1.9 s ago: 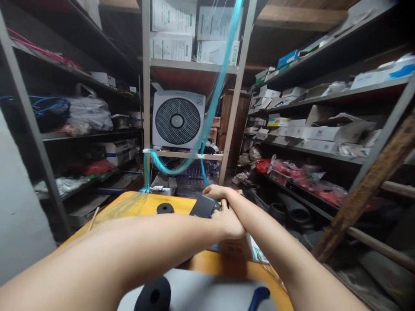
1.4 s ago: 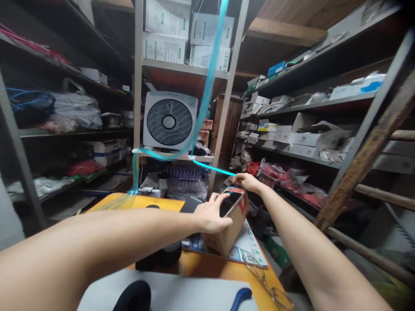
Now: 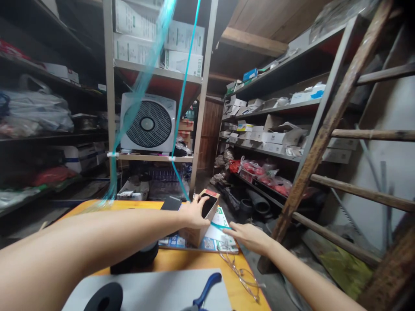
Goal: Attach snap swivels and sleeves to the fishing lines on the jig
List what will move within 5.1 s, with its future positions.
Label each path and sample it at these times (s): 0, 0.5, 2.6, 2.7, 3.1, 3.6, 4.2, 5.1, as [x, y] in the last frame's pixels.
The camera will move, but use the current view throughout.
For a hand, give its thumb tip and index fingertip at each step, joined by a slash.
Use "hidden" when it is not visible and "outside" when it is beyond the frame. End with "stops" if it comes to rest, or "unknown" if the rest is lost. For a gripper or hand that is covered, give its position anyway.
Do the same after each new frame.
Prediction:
small cardboard box: [200, 225] [198, 226] [180, 235] stops
teal fishing line bundle: [182, 182] [181, 183] [171, 179] stops

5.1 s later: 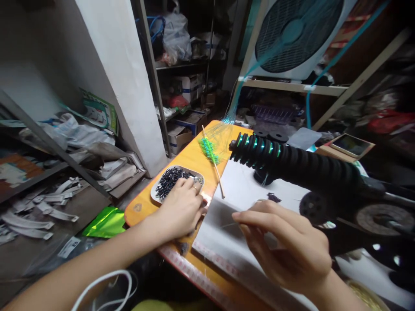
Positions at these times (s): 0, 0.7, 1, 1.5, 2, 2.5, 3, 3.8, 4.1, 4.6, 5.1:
orange sleeve bundle: hidden hidden hidden [167, 234] [195, 237] [155, 238] [163, 241] [169, 242] [173, 244] [164, 244] [156, 214]
thin clear fishing line: [229, 225] [232, 231] [229, 215] [193, 240] [205, 234] [200, 236] [194, 243] [194, 244] [191, 249] [199, 254] [206, 238]
left hand: [207, 207]/[202, 208] [203, 205]/[201, 204] [198, 203]/[197, 208] [184, 233]/[185, 232] [206, 239]/[209, 238] [175, 237]/[180, 248] [181, 240]/[183, 254] [184, 242]/[181, 262] [186, 244]/[191, 252] [174, 237]/[173, 249] [159, 215]/[160, 206]
right hand: [247, 221]/[235, 223] [251, 232]/[237, 233] [243, 223]/[232, 223] [203, 242]/[196, 241] [209, 237]/[204, 240] [212, 240]/[201, 239] [213, 242]/[199, 247] [212, 243]/[200, 247] [207, 254]/[194, 251] [211, 256]/[203, 259] [218, 240]/[210, 244]

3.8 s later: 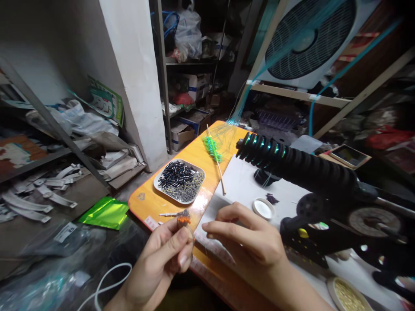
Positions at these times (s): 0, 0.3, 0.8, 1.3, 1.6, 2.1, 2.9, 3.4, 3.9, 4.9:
orange sleeve bundle: [184, 220] [187, 222] [180, 220] [164, 201] stops
gray sleeve bundle: [184, 236] [184, 236] [184, 236] [184, 236] [184, 234] [196, 215] [190, 225] [177, 228] [181, 219] [185, 217]
thin clear fishing line: [200, 229] [198, 232] [204, 238] [211, 225] [211, 223] [205, 222] [203, 229] [202, 226] [202, 226] [197, 234]
left hand: [189, 227]/[185, 245] [192, 229]/[194, 237] [182, 221]/[179, 233] [163, 204]/[164, 196] [178, 229]/[181, 236] [202, 219]/[202, 224] [196, 225]/[197, 227] [187, 227]/[188, 240] [195, 224]/[188, 240] [198, 224]/[196, 225]
right hand: [217, 229]/[205, 232] [213, 238]/[200, 235] [215, 241]/[208, 242] [221, 227]/[215, 231] [222, 224]/[214, 227] [212, 224]/[206, 221] [212, 230]/[207, 232] [214, 227]/[206, 227] [215, 232]/[206, 230] [206, 243]/[198, 240]

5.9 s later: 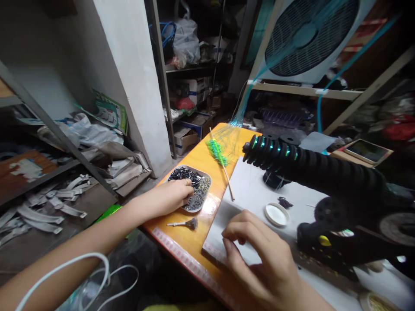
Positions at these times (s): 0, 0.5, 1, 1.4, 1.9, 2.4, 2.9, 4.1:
gray sleeve bundle: [186, 200] [184, 199] [182, 237] [180, 247] [181, 253] [186, 254] [167, 232] [155, 231]
thin clear fishing line: [222, 237] [219, 235] [218, 240] [221, 243] [222, 242] [220, 243] [221, 222] [212, 201]
left hand: [185, 198]/[189, 204] [199, 196]/[206, 197] [216, 235]/[214, 239] [221, 240]/[211, 247] [225, 245]/[213, 248] [220, 242]/[215, 237] [197, 225]/[198, 228] [192, 230]/[189, 243]
right hand: [232, 239]/[227, 246] [230, 236]/[223, 240] [235, 247]/[234, 256] [231, 255]/[235, 267] [230, 254]/[234, 267] [227, 241]/[218, 244] [254, 234]/[234, 228] [244, 173]/[232, 172]

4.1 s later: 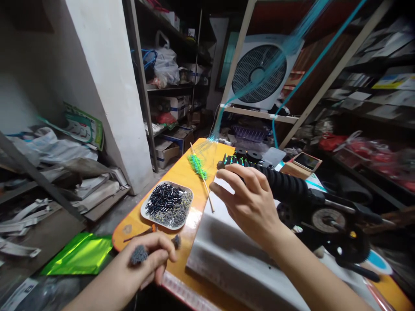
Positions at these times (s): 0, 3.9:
right hand: [219, 188]/[210, 187] [347, 231]/[340, 217]

